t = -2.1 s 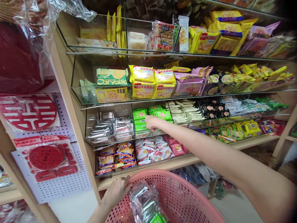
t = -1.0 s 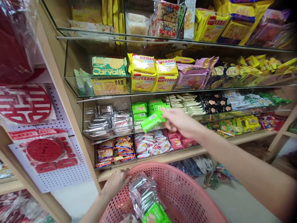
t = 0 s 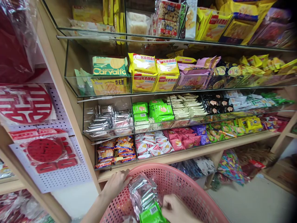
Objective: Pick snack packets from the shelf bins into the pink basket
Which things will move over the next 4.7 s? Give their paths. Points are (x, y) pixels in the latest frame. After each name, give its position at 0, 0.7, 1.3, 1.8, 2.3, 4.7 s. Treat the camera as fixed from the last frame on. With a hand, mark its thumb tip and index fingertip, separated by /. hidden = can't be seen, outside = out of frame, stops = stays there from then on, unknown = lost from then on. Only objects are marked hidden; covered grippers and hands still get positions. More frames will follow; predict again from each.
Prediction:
pink perforated plastic basket: (164, 199) (163, 196) stops
green snack packet: (153, 215) (145, 212) (151, 213) stops
right hand: (166, 209)/(168, 213) (152, 222)/(156, 215) (143, 117)/(143, 111) (142, 115)/(142, 108) (144, 112)/(143, 107) (145, 219)/(137, 187)

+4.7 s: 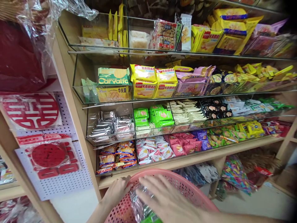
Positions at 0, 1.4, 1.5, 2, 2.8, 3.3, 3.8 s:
pink perforated plastic basket: (165, 202) (165, 202) (165, 203) (166, 203) (165, 202) (166, 207) (166, 212)
green snack packet: hidden hidden hidden hidden (142, 123) (143, 120) (159, 182)
right hand: outside/(138, 193) (144, 122)/(143, 120) (144, 123)/(143, 120) (145, 127)/(145, 124) (146, 132)/(141, 124) (148, 124)/(143, 116) (164, 189)/(154, 175)

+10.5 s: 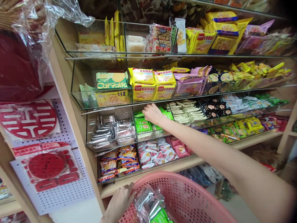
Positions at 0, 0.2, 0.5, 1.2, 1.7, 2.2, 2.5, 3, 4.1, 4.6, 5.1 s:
pink perforated plastic basket: (171, 204) (171, 204) (171, 204) (172, 206) (175, 215) outside outside (175, 221) (175, 211) (172, 206) (171, 205)
green snack packet: hidden hidden (143, 125) (144, 123) (146, 123) (173, 204) outside outside stops
right hand: (146, 115)/(145, 114) (146, 117)/(146, 116) (144, 124)/(146, 120) (145, 124)/(145, 116) (149, 125)/(149, 118) (180, 213)/(169, 192) outside outside (157, 190)/(158, 179) (145, 116)/(144, 118) (143, 120)/(142, 117)

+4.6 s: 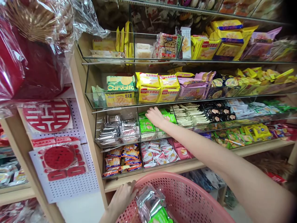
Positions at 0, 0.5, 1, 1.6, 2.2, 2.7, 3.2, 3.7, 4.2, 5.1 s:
pink perforated plastic basket: (172, 204) (171, 204) (172, 204) (173, 205) (173, 208) (175, 210) (176, 222) outside (176, 222) (177, 212)
green snack packet: hidden hidden hidden (146, 121) (146, 119) (151, 120) (173, 213) outside outside outside
right hand: (149, 117)/(148, 119) (147, 120)/(146, 117) (148, 122)/(148, 121) (149, 125)/(149, 123) (151, 115)/(149, 116) (157, 111)/(155, 111) (178, 195)/(180, 199) outside outside (159, 136)/(157, 137)

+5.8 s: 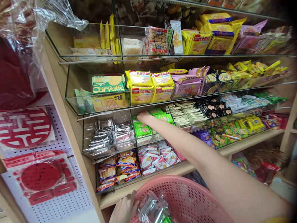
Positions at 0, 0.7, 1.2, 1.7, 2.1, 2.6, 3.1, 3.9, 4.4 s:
pink perforated plastic basket: (175, 207) (176, 206) (175, 206) (181, 209) (185, 210) stops
right hand: (144, 125)/(140, 121) (142, 117)/(138, 115) (142, 120)/(138, 121) (142, 136)/(141, 128) (143, 137)/(140, 127) (142, 132)/(139, 125) (141, 128)/(136, 123) (143, 130)/(136, 120) (144, 132)/(141, 123)

